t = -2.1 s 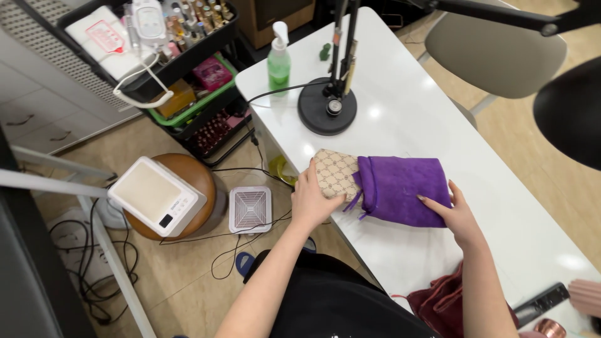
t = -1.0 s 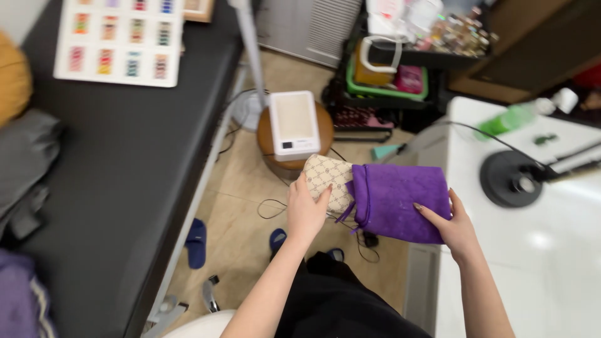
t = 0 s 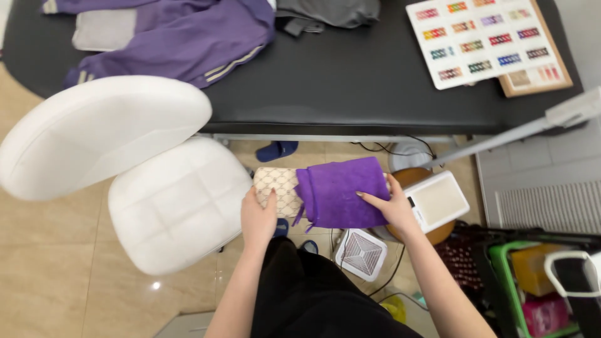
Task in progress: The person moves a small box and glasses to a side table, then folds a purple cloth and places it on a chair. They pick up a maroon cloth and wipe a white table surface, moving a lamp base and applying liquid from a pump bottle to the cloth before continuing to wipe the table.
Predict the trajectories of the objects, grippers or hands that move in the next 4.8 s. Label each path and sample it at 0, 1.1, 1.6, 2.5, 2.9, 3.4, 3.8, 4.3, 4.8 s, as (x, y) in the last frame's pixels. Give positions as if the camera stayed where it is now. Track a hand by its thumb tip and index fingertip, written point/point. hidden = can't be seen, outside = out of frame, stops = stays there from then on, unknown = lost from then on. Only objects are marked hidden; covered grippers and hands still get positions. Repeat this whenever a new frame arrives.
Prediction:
patterned hand-rest cushion with purple cloth: (323, 193) (177, 180) (178, 180) (195, 179) (195, 179) hidden hidden hidden hidden
left hand: (273, 190)/(254, 189) (111, 173)/(105, 184) (119, 173)/(114, 186) (306, 175)/(309, 169) (405, 237)/(407, 235) (473, 321)/(474, 321) outside outside outside
right hand: (350, 195)/(381, 175) (180, 163)/(215, 144) (177, 162)/(212, 142) (363, 192)/(367, 185) (463, 268)/(467, 264) outside outside outside outside

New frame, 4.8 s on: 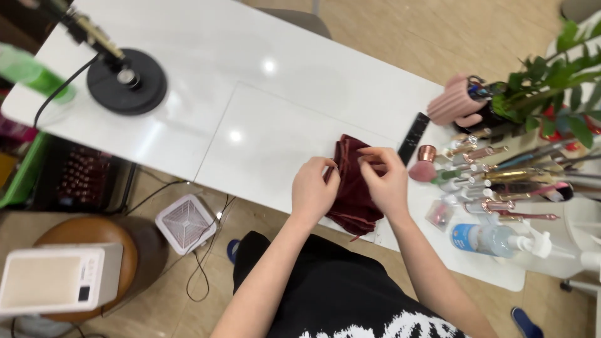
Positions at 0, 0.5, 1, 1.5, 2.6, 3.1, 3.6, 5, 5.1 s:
black remote control: (413, 138) (416, 134) (415, 135) (404, 128) (323, 138) (258, 186) (173, 244) outside outside
left hand: (335, 170)/(335, 166) (365, 180)/(367, 154) (358, 185)/(359, 159) (358, 184)/(358, 158) (292, 133)/(284, 137) (227, 181)/(232, 184) (138, 249)/(140, 245) outside outside
right hand: (361, 161)/(362, 151) (403, 150)/(426, 134) (399, 152)/(420, 141) (395, 148)/(416, 137) (338, 164)/(339, 138) (276, 209)/(267, 183) (195, 259)/(179, 234) outside outside

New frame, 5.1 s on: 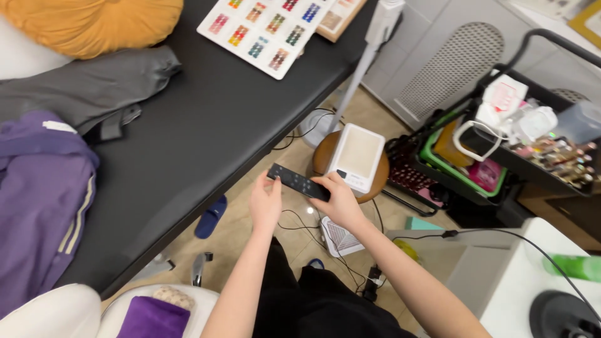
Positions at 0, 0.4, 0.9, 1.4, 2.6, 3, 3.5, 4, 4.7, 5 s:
black remote control: (300, 183) (218, 115) (185, 93) (188, 105) (241, 122) hidden hidden hidden hidden hidden
left hand: (279, 178)/(268, 172) (214, 126)/(204, 125) (189, 113)/(178, 113) (189, 127)/(178, 121) (397, 221)/(399, 221) outside outside outside outside outside
right hand: (311, 202)/(311, 181) (245, 144)/(245, 126) (216, 123)/(215, 109) (221, 131)/(218, 120) (420, 262)/(429, 255) outside outside outside outside outside

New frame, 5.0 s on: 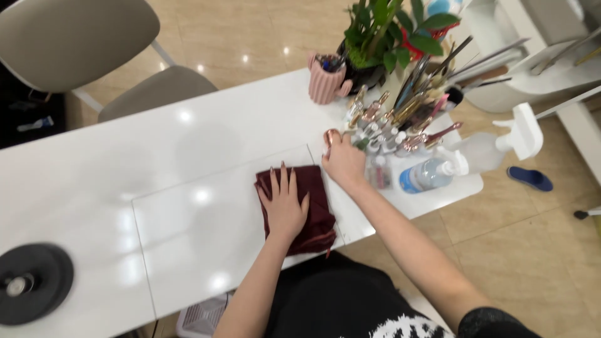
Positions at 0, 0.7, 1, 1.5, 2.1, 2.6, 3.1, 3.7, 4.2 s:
pink brush with rose-gold handle: (331, 143) (324, 153) (327, 155) (339, 191) (359, 200) (342, 177) (346, 178) (341, 173) (339, 161)
left hand: (307, 193)/(293, 169) (303, 191)/(290, 167) (303, 191)/(289, 167) (311, 203)/(313, 160) (343, 211)/(349, 189) (343, 188)/(333, 173) (348, 188)/(337, 173) (343, 184)/(331, 169) (339, 171)/(328, 164)
right hand: (325, 156)/(335, 136) (324, 167)/(329, 151) (322, 166)/(332, 158) (334, 199)/(337, 188) (353, 209)/(356, 193) (383, 192)/(397, 167) (381, 188)/(392, 174) (376, 190)/(386, 171) (371, 188)/(391, 177)

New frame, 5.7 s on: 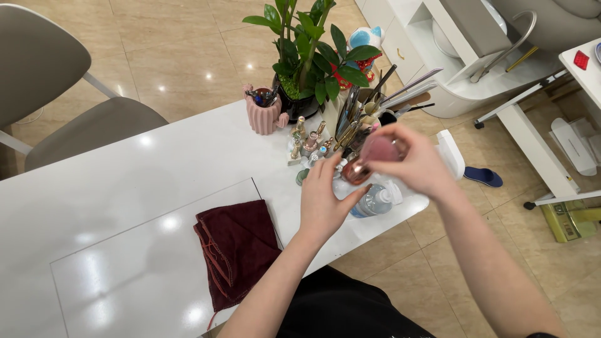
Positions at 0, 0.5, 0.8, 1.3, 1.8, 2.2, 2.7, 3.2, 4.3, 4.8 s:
pink brush with rose-gold handle: (370, 158) (396, 76) (381, 79) (373, 84) (372, 83) (381, 89) (381, 89) (381, 89) hidden hidden
folded maroon cloth: (239, 253) (239, 253) (239, 253) (239, 253) (239, 253) (239, 253) (238, 258) (237, 251) (188, 230) (121, 281)
left hand: (364, 190)/(342, 154) (312, 179)/(304, 174) (306, 184)/(302, 178) (300, 186)/(297, 180) (288, 187)/(288, 182) (251, 205)/(254, 200) (160, 287)/(158, 282) outside outside outside
right hand: (366, 165)/(371, 133) (387, 85)/(405, 61) (379, 90)/(388, 69) (371, 94)/(378, 76) (370, 96)/(378, 71) (330, 131)/(327, 114) (196, 292)/(208, 238) (198, 283)/(199, 239) (141, 256)/(140, 217) (84, 330)/(43, 310)

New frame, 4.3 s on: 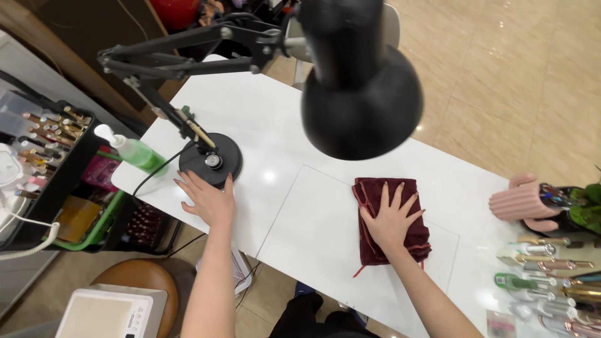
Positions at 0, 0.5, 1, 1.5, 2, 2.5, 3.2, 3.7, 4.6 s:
folded maroon cloth: (391, 221) (332, 209) (367, 210) (356, 225) (359, 228) (315, 203) (335, 212) (287, 190) (300, 211)
right hand: (361, 208)/(386, 186) (304, 217)/(303, 185) (340, 205)/(347, 178) (332, 240)/(328, 212) (327, 241)/(339, 202) (285, 216)/(291, 182) (312, 219)/(319, 189) (262, 202)/(262, 171) (280, 230)/(275, 200)

